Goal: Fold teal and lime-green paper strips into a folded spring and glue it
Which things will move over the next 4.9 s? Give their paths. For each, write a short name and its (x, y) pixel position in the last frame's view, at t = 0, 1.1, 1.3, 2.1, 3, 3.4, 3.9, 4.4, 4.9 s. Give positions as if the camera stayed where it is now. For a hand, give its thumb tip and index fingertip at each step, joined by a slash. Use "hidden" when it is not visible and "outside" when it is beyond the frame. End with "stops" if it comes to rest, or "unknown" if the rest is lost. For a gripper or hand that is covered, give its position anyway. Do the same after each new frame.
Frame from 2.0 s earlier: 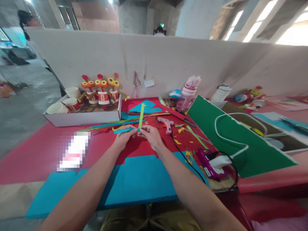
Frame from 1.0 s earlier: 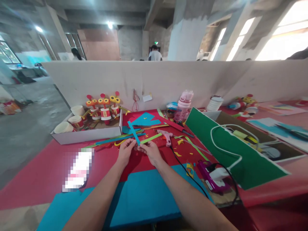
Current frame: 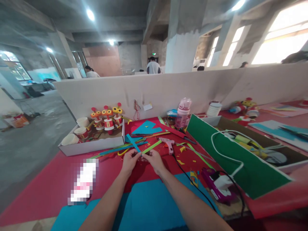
left hand: (142, 152)/(140, 155) (142, 153)/(141, 153) (143, 153)/(142, 154) (142, 154)/(141, 154) (141, 152)/(141, 153) (141, 151)/(140, 154) (142, 152)/(141, 153) (129, 146)/(128, 148) (136, 150)/(136, 151)
right hand: (142, 154)/(142, 153) (144, 153)/(144, 153) (144, 152)/(144, 152) (143, 152)/(142, 152) (143, 153)/(143, 153) (145, 151)/(146, 151) (142, 154)/(143, 153) (143, 154)/(146, 155) (146, 150)/(148, 151)

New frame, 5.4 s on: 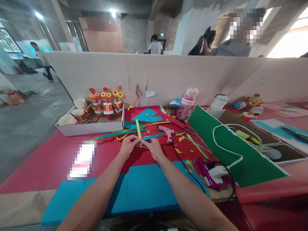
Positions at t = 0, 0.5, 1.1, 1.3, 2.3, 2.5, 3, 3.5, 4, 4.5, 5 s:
left hand: (141, 139)/(140, 140) (141, 139)/(139, 140) (141, 139)/(139, 140) (141, 139)/(140, 141) (140, 139)/(139, 140) (141, 140)/(140, 141) (140, 138)/(139, 139) (126, 130)/(125, 131) (140, 138)/(140, 139) stops

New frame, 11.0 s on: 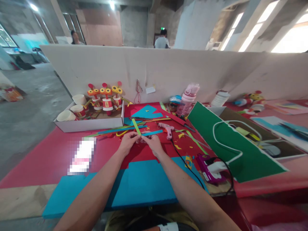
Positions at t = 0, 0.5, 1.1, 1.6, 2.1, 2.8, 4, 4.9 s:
right hand: (142, 136)/(141, 135) (160, 126)/(156, 130) (142, 135)/(141, 134) (141, 136)/(142, 135) (146, 132)/(148, 132) (143, 134)/(143, 135) stops

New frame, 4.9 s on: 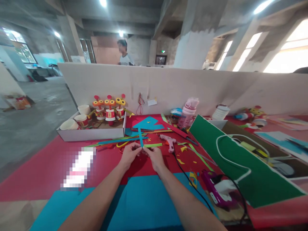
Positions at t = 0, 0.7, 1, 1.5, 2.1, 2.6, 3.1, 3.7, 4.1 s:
right hand: (143, 147)/(143, 146) (144, 146)/(143, 146) (147, 143)/(146, 145) (150, 142)/(151, 143) (144, 146)/(143, 146) stops

